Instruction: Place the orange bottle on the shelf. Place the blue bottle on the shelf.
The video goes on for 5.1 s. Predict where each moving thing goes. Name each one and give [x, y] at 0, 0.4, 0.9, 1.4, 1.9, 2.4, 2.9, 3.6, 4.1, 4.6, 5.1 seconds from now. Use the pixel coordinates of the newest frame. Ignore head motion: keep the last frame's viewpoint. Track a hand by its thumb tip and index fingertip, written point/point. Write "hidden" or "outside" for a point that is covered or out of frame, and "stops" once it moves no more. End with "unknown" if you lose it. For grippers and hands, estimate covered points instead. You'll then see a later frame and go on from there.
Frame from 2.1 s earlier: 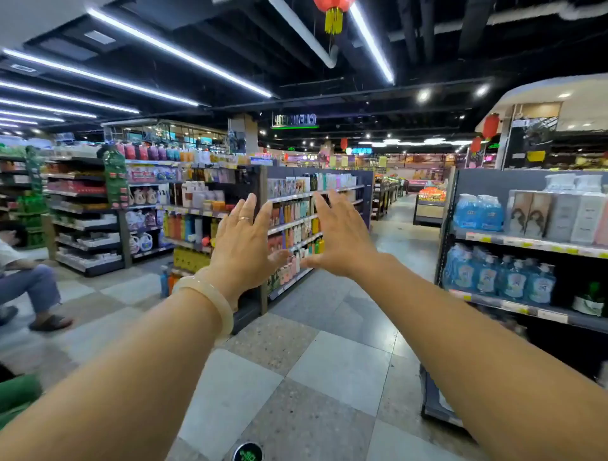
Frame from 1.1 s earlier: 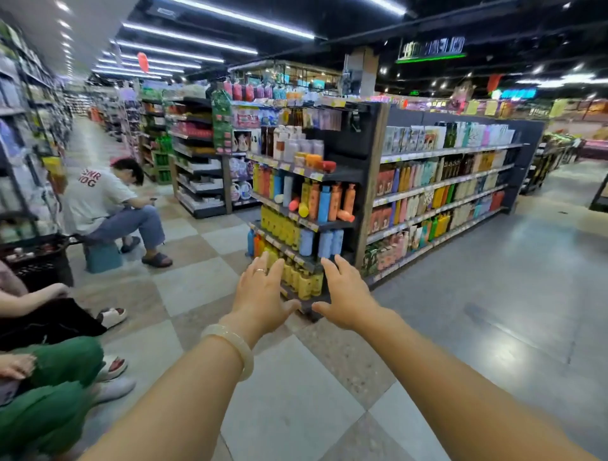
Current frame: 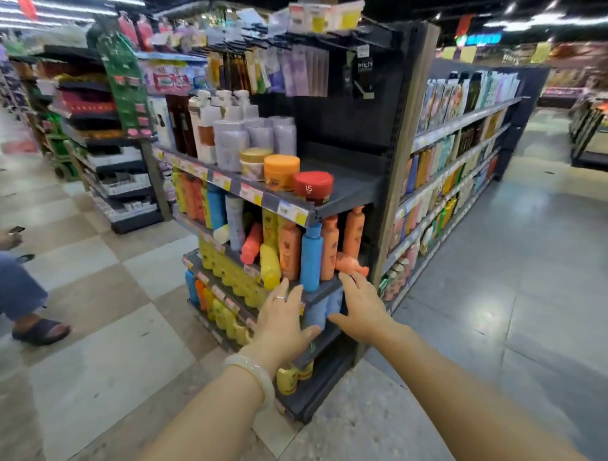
orange shampoo bottle: [349, 265] [349, 265] [349, 265] [349, 266] [354, 234] [342, 235] [337, 239] [345, 237] [345, 237] [345, 237] hidden
blue shampoo bottle: [312, 258] [312, 258] [312, 258] [312, 258] [312, 258] [312, 258] [312, 258] [312, 258] [310, 252] [300, 255] [225, 231]
left hand: [322, 321]/[300, 277] [352, 281]/[342, 254] [356, 275]/[343, 255] [352, 290]/[342, 264] [354, 246]/[338, 233] [356, 263]/[339, 254] [336, 269]/[317, 270] [328, 279]/[313, 280] [320, 284]/[303, 267] [313, 283]/[301, 263] [243, 259]/[229, 254]
right hand: [328, 312]/[339, 270] [352, 264]/[363, 241] [365, 262]/[346, 252] [354, 264]/[338, 259] [358, 243]/[349, 230] [346, 246]/[343, 234] [337, 263]/[340, 252] [344, 271]/[345, 263] [301, 267]/[313, 252] [291, 270]/[299, 250] [217, 248]/[226, 230]

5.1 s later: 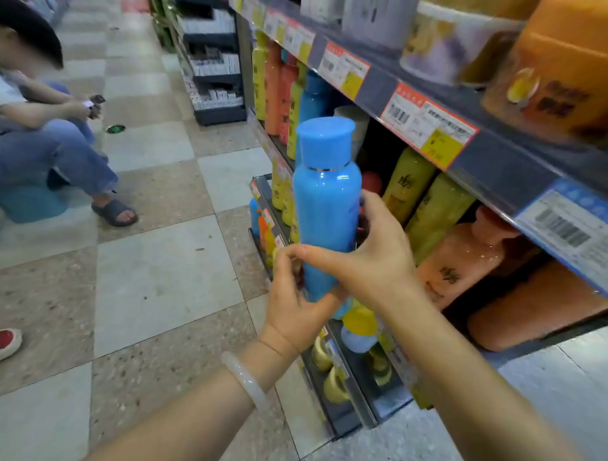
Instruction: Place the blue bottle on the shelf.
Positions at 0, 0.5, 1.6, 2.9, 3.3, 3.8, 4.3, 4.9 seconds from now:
blue shampoo bottle: [326, 209] [235, 145] [224, 57] [260, 50] [271, 63] stops
blue shampoo bottle: hidden hidden hidden hidden [296, 79] [296, 79] [296, 79] [312, 79]
yellow shampoo bottle: [260, 78] [260, 78] [260, 78] [260, 70] [261, 72] [255, 65] [261, 48] [261, 48]
left hand: [347, 286]/[317, 259] [251, 201]/[236, 179] [235, 109]/[230, 92] [260, 85]/[267, 73] [266, 98]/[277, 85] [264, 99]/[276, 88] [273, 92]/[287, 84] [294, 94]/[316, 88]
right hand: [295, 252]/[329, 206] [226, 171]/[250, 152] [217, 93]/[231, 72] [257, 84]/[270, 76] [261, 85]/[275, 86] [261, 84]/[275, 87] [247, 88]/[250, 78] [281, 89]/[297, 85]

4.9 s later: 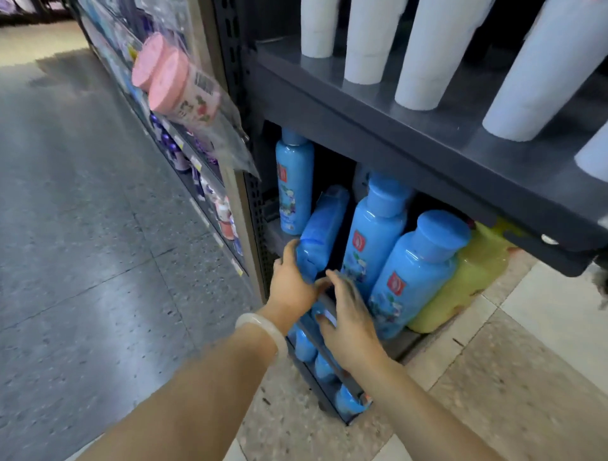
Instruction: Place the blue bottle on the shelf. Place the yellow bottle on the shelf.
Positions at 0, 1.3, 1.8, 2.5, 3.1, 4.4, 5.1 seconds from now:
blue shampoo bottle: [411, 276] [411, 276] [411, 276] [416, 278] [401, 286] stops
blue shampoo bottle: [321, 231] [328, 199] [327, 199] [321, 202] [321, 202] hidden hidden
yellow shampoo bottle: [465, 280] [465, 280] [465, 280] [465, 280] [465, 280] [592, 289] outside
left hand: [330, 275]/[300, 237] [311, 241]/[315, 225] [312, 245]/[313, 225] [366, 280]/[357, 250] [360, 331]/[346, 297] [502, 301]/[491, 293] outside
right hand: [318, 307]/[326, 264] [307, 226]/[342, 213] [302, 233]/[342, 213] [365, 306]/[407, 298] [393, 326]/[433, 324] [512, 325]/[556, 298] outside

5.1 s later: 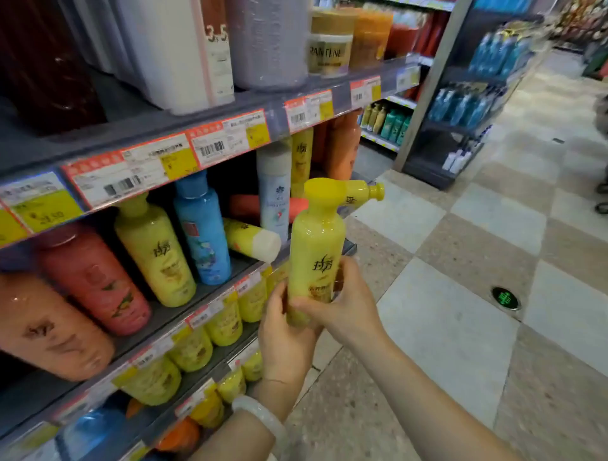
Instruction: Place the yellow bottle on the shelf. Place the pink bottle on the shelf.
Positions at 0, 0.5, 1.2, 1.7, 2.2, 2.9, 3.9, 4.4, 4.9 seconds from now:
yellow shampoo bottle: [315, 252] [298, 227] [341, 180] [337, 176] [329, 170] [321, 175] [360, 146] [349, 152] [346, 150]
yellow shampoo bottle: [356, 195] [356, 195] [356, 195] [344, 192] [339, 154] [315, 160] [313, 165] stops
left hand: [330, 306]/[303, 275] [312, 287]/[282, 263] [347, 229]/[322, 214] [341, 222]/[317, 210] [334, 216]/[312, 204] [331, 220]/[306, 210] [345, 210]/[320, 190] [331, 202]/[319, 183] [332, 227]/[312, 203]
right hand: [288, 303]/[320, 264] [274, 281]/[297, 247] [350, 201]/[347, 212] [343, 191]/[341, 195] [325, 166]/[340, 147] [318, 166]/[324, 155] [335, 179]/[341, 159] [327, 185]/[333, 164] [329, 198]/[339, 190]

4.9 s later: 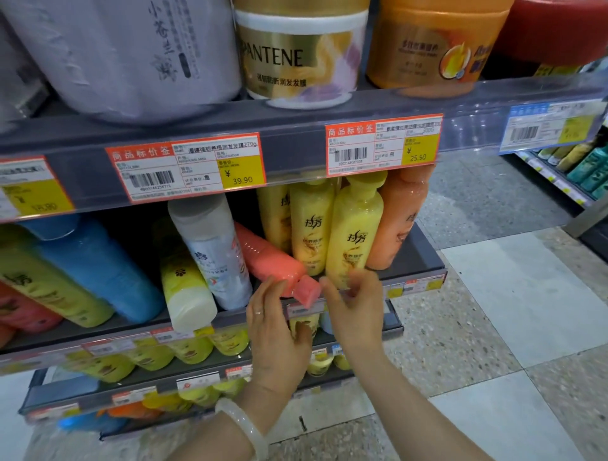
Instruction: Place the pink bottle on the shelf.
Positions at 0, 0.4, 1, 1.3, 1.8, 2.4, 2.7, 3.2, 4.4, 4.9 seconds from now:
pink shampoo bottle: [274, 265] [266, 276] [257, 238] [258, 237] [257, 244] [262, 236] [267, 228] [272, 227] [274, 233] [291, 241]
left hand: [301, 323]/[287, 276] [260, 333]/[241, 303] [294, 272]/[250, 238] [280, 273]/[253, 254] [259, 264]/[202, 245] [238, 263]/[189, 241] [252, 295]/[208, 267] [236, 271]/[196, 239] [280, 308]/[256, 269] [275, 311]/[251, 272]
right hand: [319, 278]/[341, 273] [291, 304]/[304, 281] [246, 197]/[276, 191] [240, 182]/[273, 169] [231, 208]/[260, 190] [237, 190]/[266, 176] [263, 267]/[293, 240] [244, 276]/[286, 241] [260, 288]/[280, 245] [261, 300]/[288, 268]

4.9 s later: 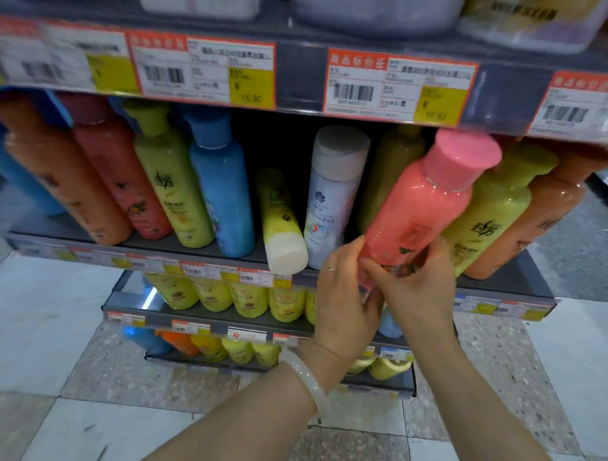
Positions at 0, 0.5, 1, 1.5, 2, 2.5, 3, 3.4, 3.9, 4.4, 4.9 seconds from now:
pink shampoo bottle: [421, 209] [145, 262] outside outside [25, 156] [33, 164] [43, 163] [48, 165] [16, 160] hidden hidden
orange shampoo bottle: [67, 176] [67, 176] [67, 176] [67, 176] [66, 164] [65, 167] [50, 182] [91, 195] [121, 199] [381, 301] outside
left hand: [372, 280]/[359, 234] [170, 342]/[142, 289] outside [36, 209]/[29, 173] [66, 208]/[60, 183] [74, 223]/[60, 189] [85, 220]/[69, 186] [91, 229]/[71, 191] [141, 285]/[146, 241] [373, 392]/[362, 331] [594, 332]/[595, 310]
right hand: [362, 264]/[399, 241] [117, 333]/[167, 301] outside [47, 211]/[63, 195] [40, 198]/[110, 186] [56, 197]/[101, 194] [36, 210]/[81, 196] [72, 222]/[123, 207] [91, 246]/[138, 226] [331, 338]/[376, 311] [578, 318]/outside

